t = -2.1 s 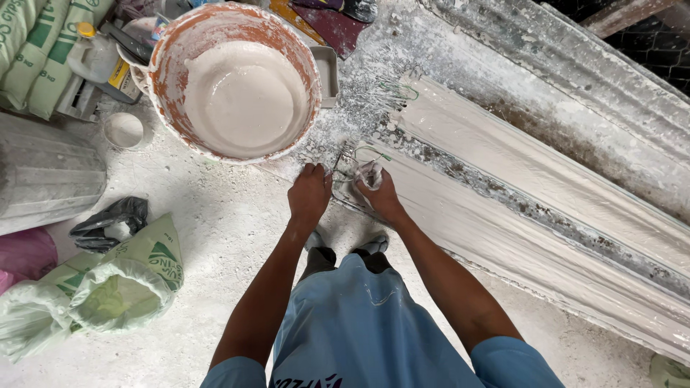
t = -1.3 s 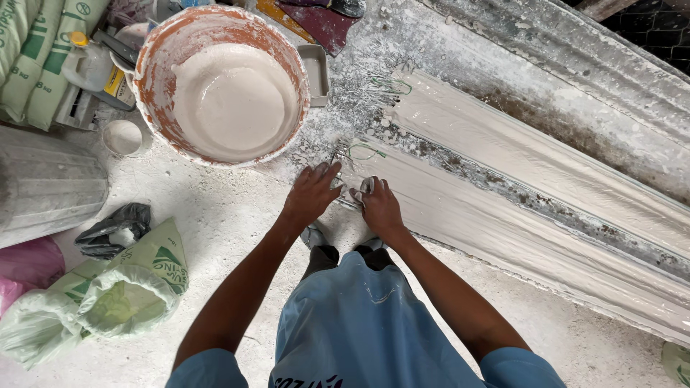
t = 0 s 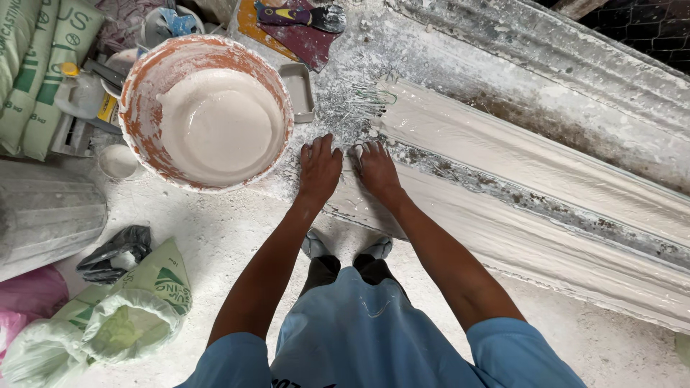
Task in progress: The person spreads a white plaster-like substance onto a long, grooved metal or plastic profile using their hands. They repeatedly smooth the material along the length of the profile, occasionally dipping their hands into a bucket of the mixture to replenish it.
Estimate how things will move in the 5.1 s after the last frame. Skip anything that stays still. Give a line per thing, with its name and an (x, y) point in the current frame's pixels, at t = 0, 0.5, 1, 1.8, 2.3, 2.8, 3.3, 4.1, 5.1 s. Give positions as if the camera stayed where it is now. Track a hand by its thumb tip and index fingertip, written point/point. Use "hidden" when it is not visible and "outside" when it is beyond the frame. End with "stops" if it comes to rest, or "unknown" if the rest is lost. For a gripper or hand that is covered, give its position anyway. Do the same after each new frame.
left hand: (334, 161)/(335, 155) (331, 155)/(326, 152) (330, 157)/(324, 153) (336, 157)/(329, 154) (330, 157)/(323, 153) (322, 165)/(326, 159) (338, 174)/(343, 170) (350, 167)/(343, 165) (360, 136)/(356, 130)
right hand: (355, 166)/(361, 149) (344, 169)/(342, 156) (349, 163)/(351, 150) (350, 165)/(353, 153) (348, 160)/(353, 149) (367, 179)/(368, 170) (370, 182)/(374, 170) (376, 186)/(376, 176) (378, 139)/(381, 125)

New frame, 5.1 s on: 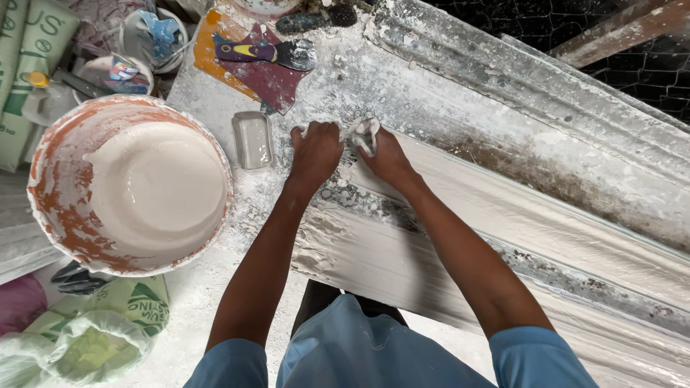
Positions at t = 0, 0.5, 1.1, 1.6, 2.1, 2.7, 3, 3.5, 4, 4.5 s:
left hand: (338, 143)/(334, 135) (349, 149)/(349, 143) (341, 152)/(333, 150) (340, 142)/(335, 134) (333, 143)/(332, 136) (360, 174)/(357, 170) (369, 170)/(358, 155) stops
right hand: (358, 147)/(364, 131) (354, 176)/(360, 145) (355, 168)/(357, 156) (383, 148)/(398, 136) (381, 153)/(391, 146) (379, 157)/(392, 151) (382, 160)/(393, 154) (476, 179)/(482, 167) (382, 68)/(393, 60) (373, 137)/(377, 128)

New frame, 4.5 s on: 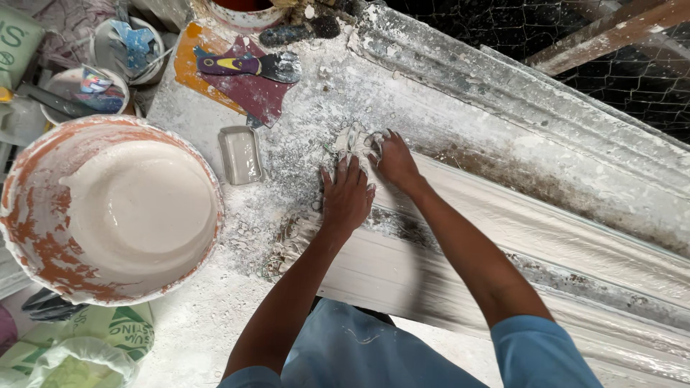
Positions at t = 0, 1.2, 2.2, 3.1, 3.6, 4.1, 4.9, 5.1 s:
left hand: (373, 188)/(361, 173) (376, 197)/(365, 183) (351, 184)/(348, 165) (333, 285)/(324, 278) (276, 376)/(248, 368) (258, 387)/(223, 383) (270, 376)/(235, 372) (221, 374)/(170, 378)
right hand: (370, 153)/(373, 145) (401, 220)/(407, 194) (364, 175)/(378, 161) (424, 226)/(423, 187) (321, 147)/(315, 134) (351, 107)/(353, 100) (358, 206)/(366, 179) (351, 203)/(349, 168)

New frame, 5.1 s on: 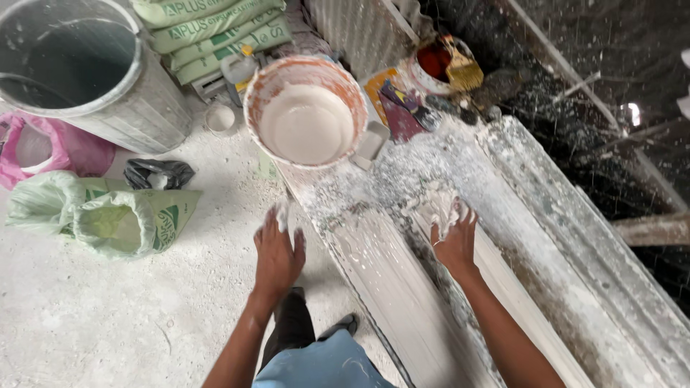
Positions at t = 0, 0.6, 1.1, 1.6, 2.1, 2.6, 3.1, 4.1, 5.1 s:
orange plaster bucket: (305, 112) (343, 171) (331, 164) (329, 164) (327, 163) (329, 164) (328, 163) (322, 171) (331, 172)
left hand: (300, 229)/(285, 202) (301, 149)/(297, 146) (299, 143)/(296, 137) (298, 140)/(294, 136) (292, 142)/(292, 146) (294, 139)/(292, 140) (294, 138)/(291, 141) (290, 147)/(288, 144) (295, 150)/(293, 153)
right hand: (433, 223)/(449, 202) (318, 170)/(329, 159) (334, 194)/(335, 189) (340, 201)/(360, 203) (344, 199)/(351, 199) (346, 194)/(349, 196) (338, 209)/(344, 210) (354, 192)/(359, 192) (353, 224)/(358, 226)

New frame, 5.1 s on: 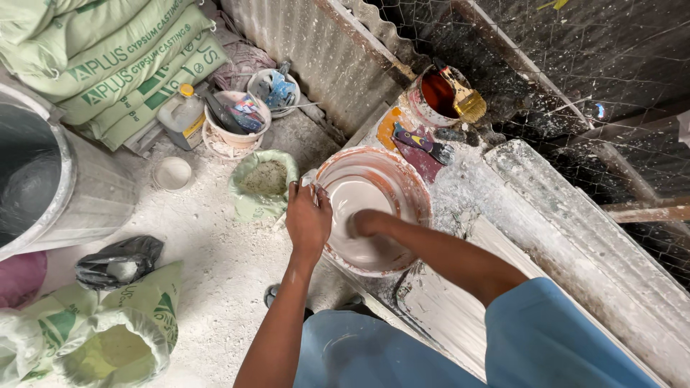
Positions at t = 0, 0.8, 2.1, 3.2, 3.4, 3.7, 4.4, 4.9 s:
orange plaster bucket: (372, 210) (383, 211) (396, 211) (345, 188) (317, 161) (285, 127) (425, 148) (425, 207)
left hand: (321, 191)/(313, 191) (332, 187)/(324, 188) (347, 182)/(341, 181) (297, 161)/(289, 157) (263, 130)/(247, 131) (225, 93)/(216, 97) (388, 104)/(374, 115) (421, 200)/(416, 199)
right hand: (357, 234)/(362, 234) (355, 240)/(359, 239) (369, 191)/(372, 189) (365, 185)/(369, 179) (383, 167)/(394, 161) (342, 148)/(346, 145) (465, 183)/(455, 185) (441, 217)/(434, 217)

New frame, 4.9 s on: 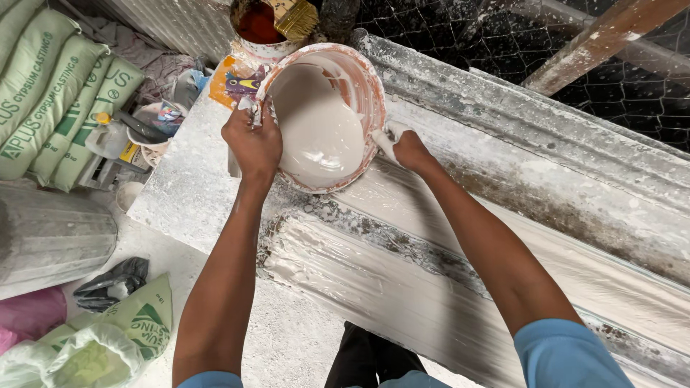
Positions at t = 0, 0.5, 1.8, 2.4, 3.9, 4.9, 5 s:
orange plaster bucket: (320, 119) (337, 134) (561, 224) outside outside outside outside
left hand: (266, 100)/(263, 102) (289, 129)/(288, 128) (562, 245)/(562, 247) outside outside outside outside
right hand: (374, 133)/(378, 138) (386, 148)/(391, 153) (581, 226)/(573, 228) outside outside outside/(657, 382) (604, 360)/(598, 346)

